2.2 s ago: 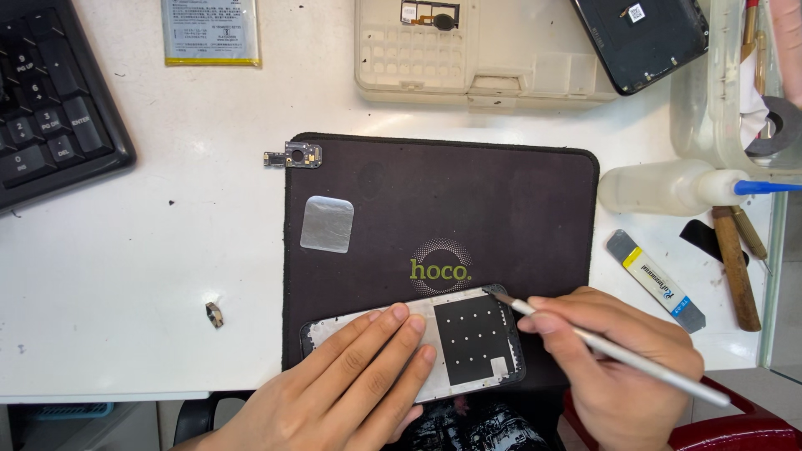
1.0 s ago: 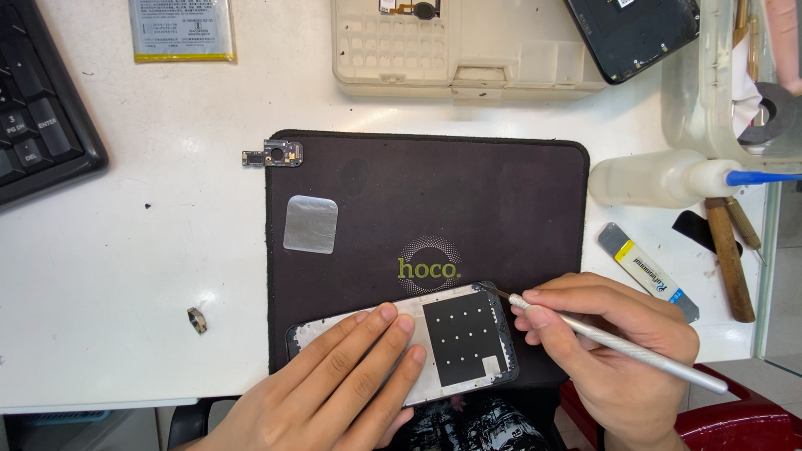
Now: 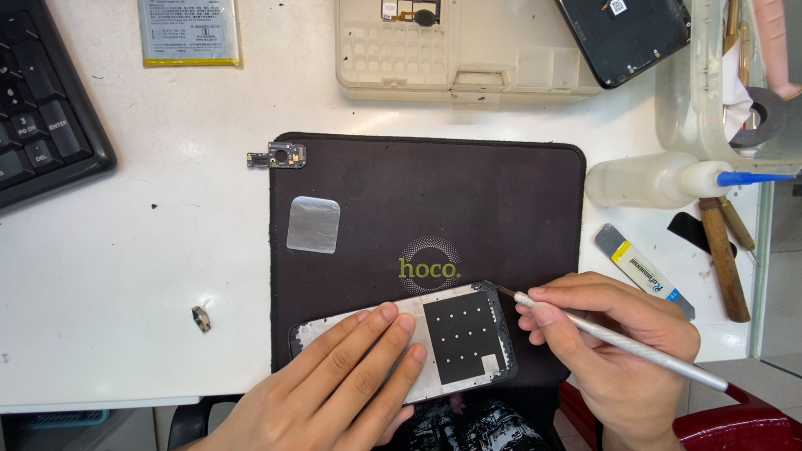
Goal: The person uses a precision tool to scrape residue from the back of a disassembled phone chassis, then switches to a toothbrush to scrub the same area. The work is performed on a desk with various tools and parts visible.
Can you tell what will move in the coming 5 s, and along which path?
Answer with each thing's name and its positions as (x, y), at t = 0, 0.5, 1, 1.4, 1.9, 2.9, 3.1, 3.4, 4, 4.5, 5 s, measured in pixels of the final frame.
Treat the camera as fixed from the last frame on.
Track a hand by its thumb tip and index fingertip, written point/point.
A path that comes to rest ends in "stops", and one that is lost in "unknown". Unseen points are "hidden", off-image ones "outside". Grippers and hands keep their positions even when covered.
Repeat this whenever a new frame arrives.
silver precision knife: (612, 337) (612, 336) (610, 337) (605, 320) (613, 321) (607, 328) (614, 326) (610, 325) (605, 323) (593, 324) (612, 315)
right hand: (538, 303)/(539, 290) (538, 303)/(540, 289) (536, 305)/(535, 291) (529, 309)/(520, 289) (541, 301)/(534, 284) (531, 307)/(525, 287) (540, 298)/(535, 281) (539, 297)/(532, 282) (533, 299)/(525, 283) (520, 310)/(512, 288) (541, 294)/(532, 283)

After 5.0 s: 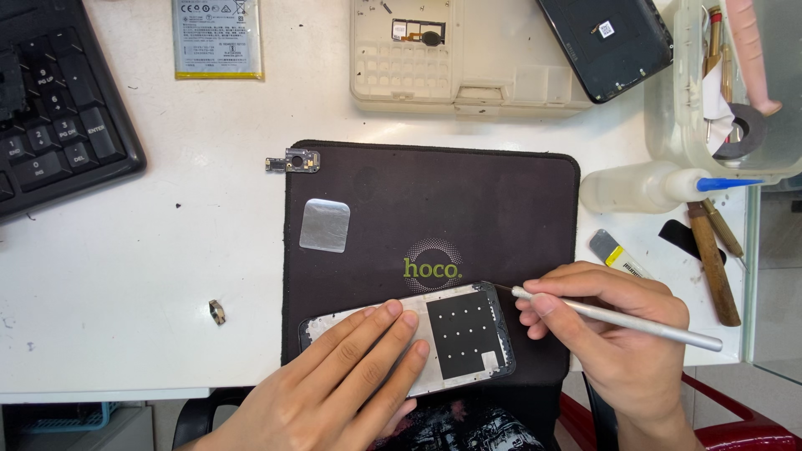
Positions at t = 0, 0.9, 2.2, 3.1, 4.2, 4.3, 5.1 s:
silver precision knife: (609, 316) (608, 317) (606, 318) (604, 318) (509, 343) (488, 352) (425, 376)
left hand: (411, 405)/(415, 340) (411, 406)/(415, 342) (403, 398)/(417, 342) (409, 400)/(417, 339) (402, 384)/(409, 340) (408, 387)/(410, 342) (393, 388)/(394, 363)
right hand: (542, 295)/(533, 285) (540, 295)/(532, 283) (538, 298)/(530, 282) (533, 300)/(530, 282) (446, 328)/(443, 300) (424, 335)/(419, 306) (364, 349)/(352, 323)

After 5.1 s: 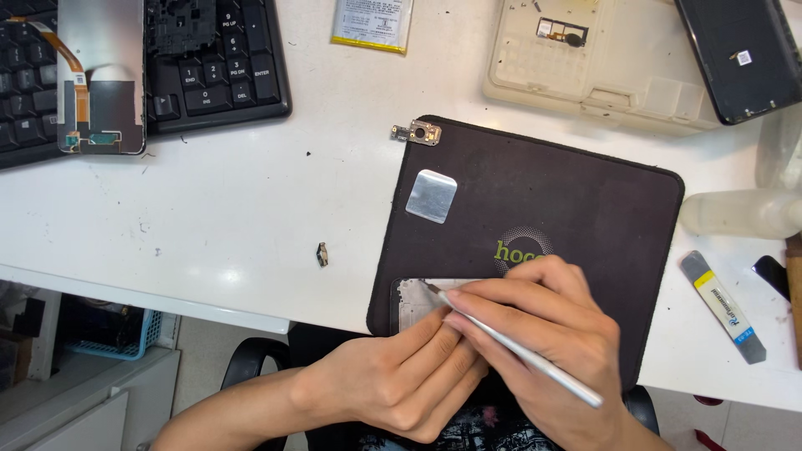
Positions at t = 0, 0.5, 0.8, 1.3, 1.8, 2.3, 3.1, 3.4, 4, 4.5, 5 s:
silver precision knife: (513, 343) (543, 324) (619, 348) (680, 398) (725, 404) (644, 385) (694, 418) (698, 397) (706, 359) (590, 297) (586, 296)
silver and black phone chassis: (486, 323) (489, 323) (494, 321) (500, 309) (473, 294) (444, 310) (416, 364) (326, 346) (538, 328) (542, 311) (542, 304)
left hand: (468, 361)/(470, 339) (475, 361)/(488, 324) (484, 359)/(487, 321) (548, 407)/(538, 332) (448, 390)/(453, 340) (411, 362)/(391, 267) (378, 402)/(336, 355) (313, 390)/(216, 340) (507, 348)/(526, 326) (512, 325)/(525, 310) (513, 329)/(524, 308)
right hand: (454, 316)/(454, 287) (475, 306)/(477, 279) (542, 316)/(546, 285) (612, 380)/(599, 353) (668, 369)/(651, 345) (577, 362)/(609, 313) (627, 371)/(683, 371) (456, 428)/(458, 344) (657, 347)/(655, 327) (568, 299)/(561, 278) (560, 302)/(557, 275)

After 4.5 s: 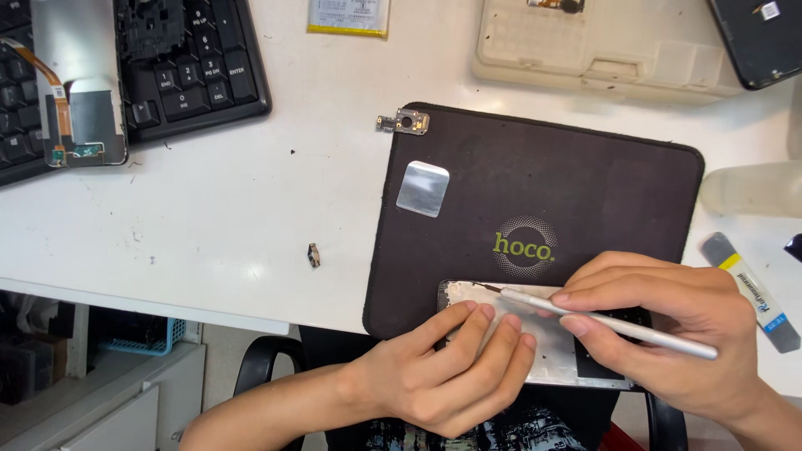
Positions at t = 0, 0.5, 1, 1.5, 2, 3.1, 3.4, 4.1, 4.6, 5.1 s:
silver precision knife: (597, 319) (592, 319) (583, 333) (560, 338) (588, 342) (576, 342) (574, 338) (552, 330) (552, 331) (593, 328)
left hand: (507, 350)/(520, 335) (508, 354)/(521, 332) (517, 357)/(525, 334) (515, 361)/(522, 337) (518, 360)/(526, 334) (522, 355)/(527, 330) (523, 355)/(528, 330) (515, 358)/(524, 333) (508, 363)/(516, 338) (520, 357)/(527, 332)
right hand: (572, 321)/(564, 297) (563, 324)/(560, 293) (549, 338)/(534, 304) (539, 343)/(530, 305) (572, 352)/(556, 316) (560, 356)/(552, 319) (556, 350)/(548, 317) (542, 344)/(539, 313) (542, 348)/(537, 315) (578, 326)/(579, 304)

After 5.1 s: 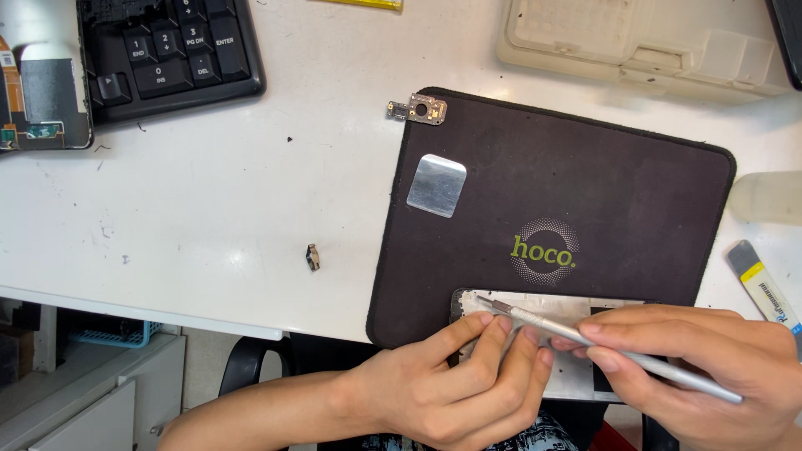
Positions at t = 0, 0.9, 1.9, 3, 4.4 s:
silver precision knife: (609, 350) (600, 355) (582, 358) (602, 373) (615, 363)
left hand: (533, 383)/(542, 355) (533, 387)/(540, 358) (532, 386)/(539, 358) (526, 386)/(538, 358) (516, 379)/(538, 360)
right hand: (593, 345)/(595, 322) (583, 352)/(583, 319) (577, 366)/(579, 328) (592, 376)/(589, 333) (602, 364)/(601, 327)

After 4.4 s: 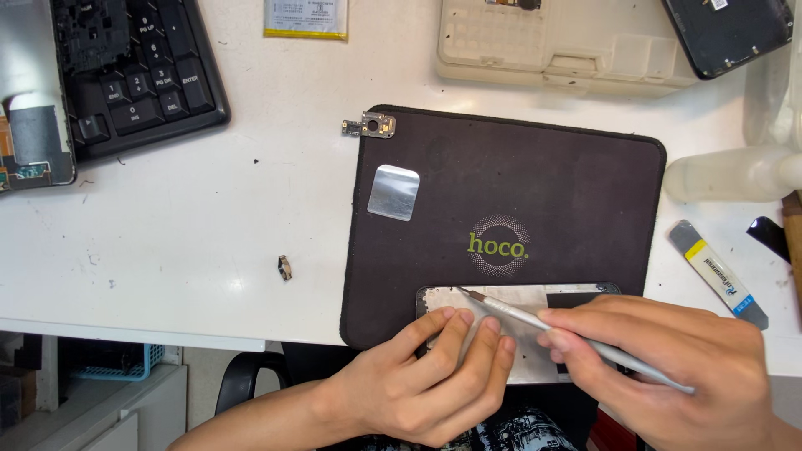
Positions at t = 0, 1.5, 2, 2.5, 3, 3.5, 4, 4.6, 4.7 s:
silver precision knife: (576, 340) (616, 338) (718, 345) (628, 347) (551, 341) (562, 344) (568, 337) (529, 327) (520, 321)
left hand: (487, 364)/(505, 343) (483, 362)/(498, 340) (473, 359)/(493, 338) (477, 369)/(495, 341) (474, 370)/(488, 344) (471, 371)/(485, 344) (470, 363)/(482, 342) (470, 369)/(482, 344) (470, 370)/(481, 345)
right hand: (566, 342)/(562, 306) (607, 342)/(597, 309) (697, 345)/(680, 320) (607, 342)/(596, 308) (544, 344)/(543, 309) (548, 345)/(548, 316) (551, 338)/(550, 307) (527, 340)/(512, 298) (519, 345)/(500, 299)

